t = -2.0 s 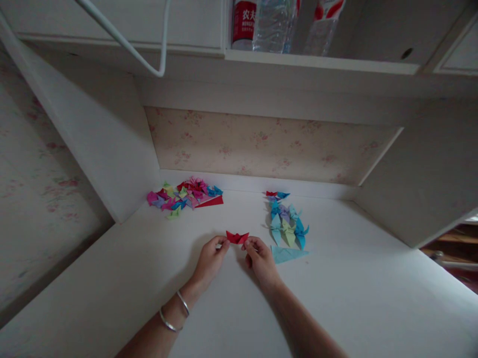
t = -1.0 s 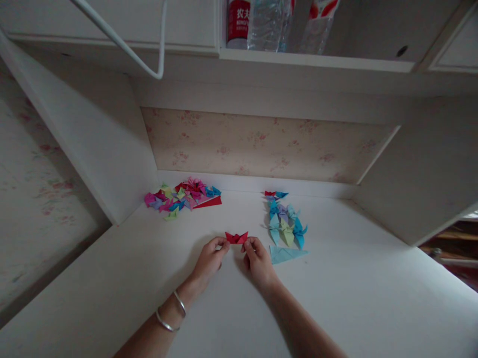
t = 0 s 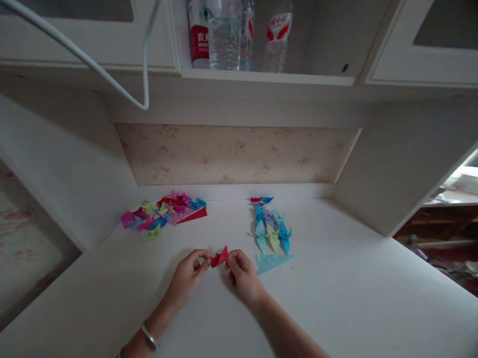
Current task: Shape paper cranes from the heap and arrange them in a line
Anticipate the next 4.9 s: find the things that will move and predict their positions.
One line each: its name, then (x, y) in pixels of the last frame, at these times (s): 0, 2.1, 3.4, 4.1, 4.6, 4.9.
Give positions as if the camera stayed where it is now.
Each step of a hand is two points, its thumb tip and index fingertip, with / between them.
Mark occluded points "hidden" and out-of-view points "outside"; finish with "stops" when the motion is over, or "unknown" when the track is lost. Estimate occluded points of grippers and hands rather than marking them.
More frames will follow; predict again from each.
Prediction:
red origami boat: (220, 259) (271, 205) stops
pink paper crane: (178, 200) (178, 200) (178, 200) (174, 195) (170, 192) (181, 207)
left hand: (211, 258)/(210, 258) (267, 202)/(267, 202) (208, 258)/(211, 257) (207, 255)/(211, 264) (207, 258)/(210, 264) (208, 258)/(212, 258)
right hand: (230, 254)/(229, 264) (216, 281)/(215, 286) (214, 245)/(212, 250) (165, 205)/(163, 201) (167, 194)/(165, 191) (181, 201)/(179, 200)

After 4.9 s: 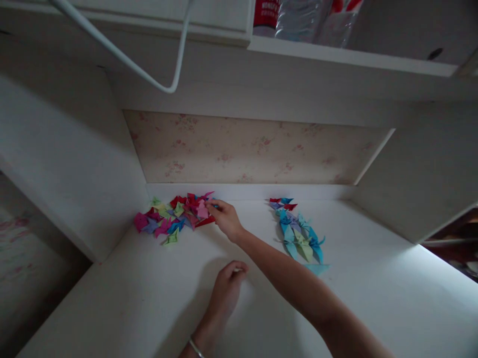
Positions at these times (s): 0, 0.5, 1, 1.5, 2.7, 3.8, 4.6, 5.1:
pink paper crane: (202, 210) (263, 269) (258, 266) (259, 267) (259, 274) (264, 272) (263, 270) (290, 260)
left hand: (245, 273)/(248, 271) (276, 286)/(276, 286) (271, 280)/(269, 279) (272, 283)/(267, 283) (268, 283)/(267, 287) (271, 282)/(266, 274) (268, 278)/(264, 273) (272, 280)/(263, 275)
right hand: (209, 205)/(204, 203) (277, 271)/(271, 265) (276, 271)/(268, 255) (271, 272)/(262, 272) (271, 276)/(260, 272) (275, 271)/(264, 272) (271, 274)/(261, 271) (304, 254)/(294, 257)

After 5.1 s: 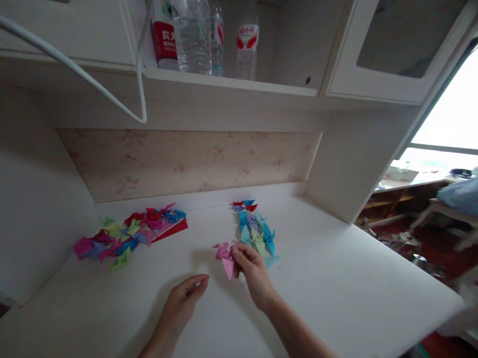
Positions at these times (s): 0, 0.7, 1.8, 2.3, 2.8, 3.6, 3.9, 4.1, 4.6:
pink paper crane: (226, 257) (277, 223) (271, 222) stops
blue origami boat: (174, 217) (174, 217) (174, 217) (174, 217) (174, 217) (181, 216) (194, 253) (205, 281) (208, 279)
left hand: (210, 279)/(210, 277) (209, 278)/(209, 283) (209, 278)/(211, 283) (207, 282)/(210, 284) (180, 234)/(181, 234) (172, 219)/(172, 224) (180, 255)/(182, 260) (188, 278)/(191, 288) (197, 285)/(201, 290)
right hand: (236, 248)/(232, 253) (279, 218)/(278, 220) (283, 217)/(284, 212) (237, 259)/(241, 262) (205, 285)/(210, 287) (209, 277)/(209, 277) (214, 269)/(211, 269) (214, 272)/(209, 271) (216, 271)/(216, 282)

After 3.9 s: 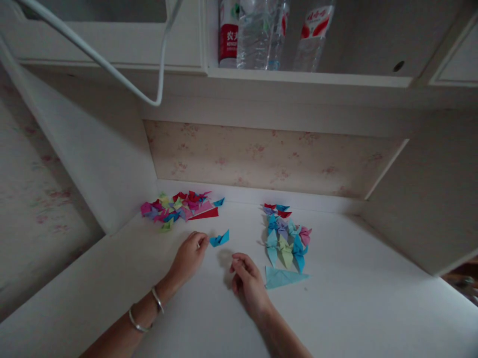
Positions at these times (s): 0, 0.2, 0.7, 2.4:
blue origami boat: (220, 240) (226, 269) (228, 267) (227, 260)
left hand: (209, 237)/(209, 242) (212, 259)/(213, 269) (218, 269)/(221, 274) (217, 263)/(217, 262)
right hand: (235, 260)/(233, 259) (235, 263)/(231, 261) (237, 263)/(235, 273) (241, 260)/(239, 265)

